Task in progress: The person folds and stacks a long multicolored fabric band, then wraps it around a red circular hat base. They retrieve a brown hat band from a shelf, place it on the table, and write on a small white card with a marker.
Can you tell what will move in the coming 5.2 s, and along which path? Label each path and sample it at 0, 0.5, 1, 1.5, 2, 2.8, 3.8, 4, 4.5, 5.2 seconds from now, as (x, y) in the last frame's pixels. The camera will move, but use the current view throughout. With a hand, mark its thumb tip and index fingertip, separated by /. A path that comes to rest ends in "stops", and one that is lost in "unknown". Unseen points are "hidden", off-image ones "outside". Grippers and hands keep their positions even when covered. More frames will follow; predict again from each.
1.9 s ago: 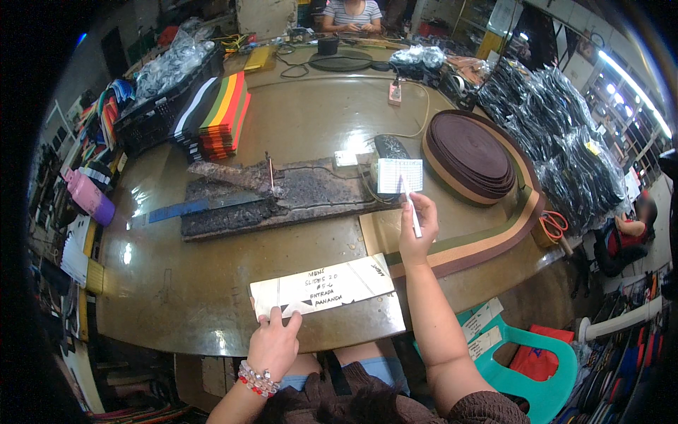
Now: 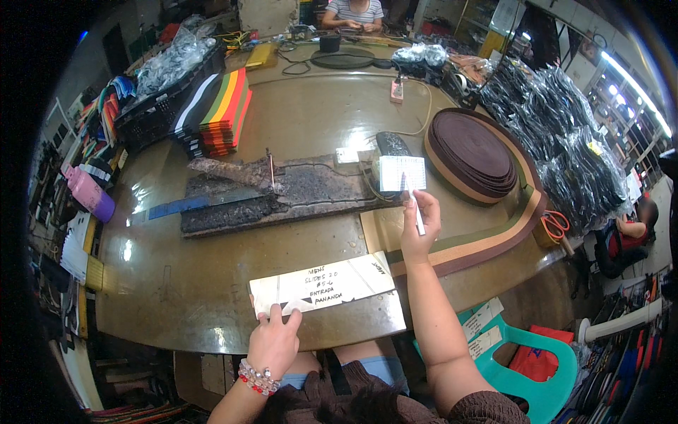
white and yellow cardboard template: (322, 285) (322, 286) (320, 286) (319, 285) (317, 286) (320, 285) (321, 284) (319, 284) (295, 289) (344, 287)
white marker pen: (416, 210) (415, 209) (432, 207) (316, 297) (347, 287) (377, 301) (416, 253) (406, 290) (416, 286) (426, 300)
left hand: (290, 333)/(293, 317) (290, 333)/(294, 315) (294, 337)/(296, 310) (299, 339)/(298, 312) (300, 333)/(304, 305) (298, 332)/(306, 306) (360, 298)/(380, 277) (361, 300)/(383, 279) (327, 308)/(357, 286) (350, 268)/(336, 263)
right hand: (410, 203)/(414, 194) (410, 202)/(414, 194) (426, 201)/(427, 193) (293, 284)/(307, 300) (323, 271)/(333, 287) (358, 284)/(371, 298) (402, 235)/(407, 253) (389, 265)/(403, 276) (399, 268)/(410, 284) (426, 300)/(417, 262)

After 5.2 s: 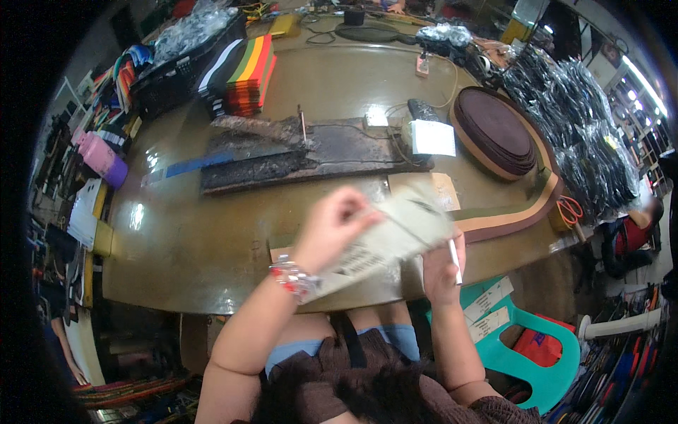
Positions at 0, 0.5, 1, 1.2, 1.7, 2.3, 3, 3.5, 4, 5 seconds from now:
white and yellow cardboard template: (373, 244) (584, 272) (323, 249) (322, 244) (316, 245) (300, 249) (305, 247) (309, 247) (310, 247) (278, 257)
white marker pen: (454, 260) (370, 262) (284, 260) (288, 257) (284, 258) (323, 243) (328, 276) (354, 256) (389, 238) (409, 240)
green, tan and brown striped fabric band: (479, 223) (402, 240) (244, 268) (233, 265) stops
left hand: (380, 224)/(366, 219) (355, 250)/(345, 234) (215, 268)/(208, 258) (216, 265)/(211, 254) (275, 309)/(269, 289) (273, 304)/(271, 280) (284, 287)/(284, 272) (302, 281)/(323, 258) (337, 274)/(334, 267) (311, 276)/(328, 248)
right hand: (456, 259)/(445, 222) (637, 361)/(657, 246) (283, 298)/(273, 258) (278, 285)/(270, 253) (276, 279)/(267, 254) (296, 244)/(293, 242) (307, 259)/(310, 267) (336, 233)/(342, 248) (373, 222)/(375, 237) (386, 229)/(393, 248)

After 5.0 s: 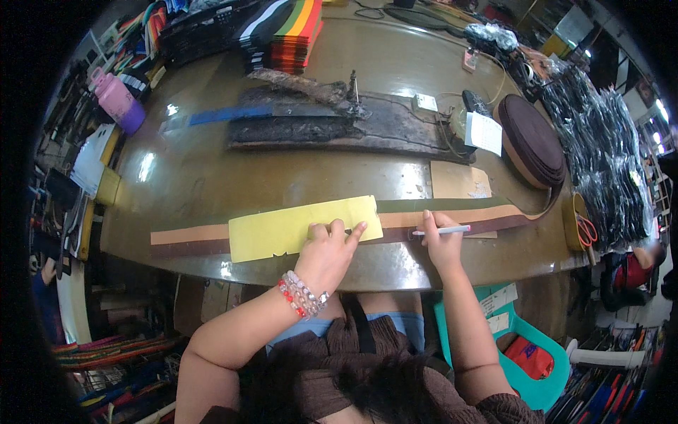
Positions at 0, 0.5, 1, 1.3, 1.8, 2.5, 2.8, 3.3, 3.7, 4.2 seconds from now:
white and yellow cardboard template: (304, 227) (351, 210) (569, 271) (589, 283) (359, 199) (340, 204) (324, 210) (328, 206) (326, 209) (330, 203)
white marker pen: (443, 230) (454, 232) (397, 219) (360, 211) (298, 199) (313, 217) (412, 204) (323, 220) (355, 196) (313, 219)
green, tan and brown striped fabric band: (392, 219) (392, 219) (325, 226) (343, 201) (248, 224) stops
left hand: (336, 252)/(360, 224) (353, 192)/(338, 188) (399, 210)/(389, 198) (325, 189)/(322, 183) (239, 209)/(237, 203) (288, 271)/(285, 246) (289, 265)/(287, 238) stops
right hand: (422, 215)/(424, 236) (465, 234)/(445, 207) (620, 298)/(618, 242) (589, 340)/(627, 245) (297, 247)/(293, 200) (307, 238)/(300, 212) (391, 227)/(391, 193) (308, 220)/(303, 219) (339, 186)/(331, 199) (287, 213)/(302, 220)

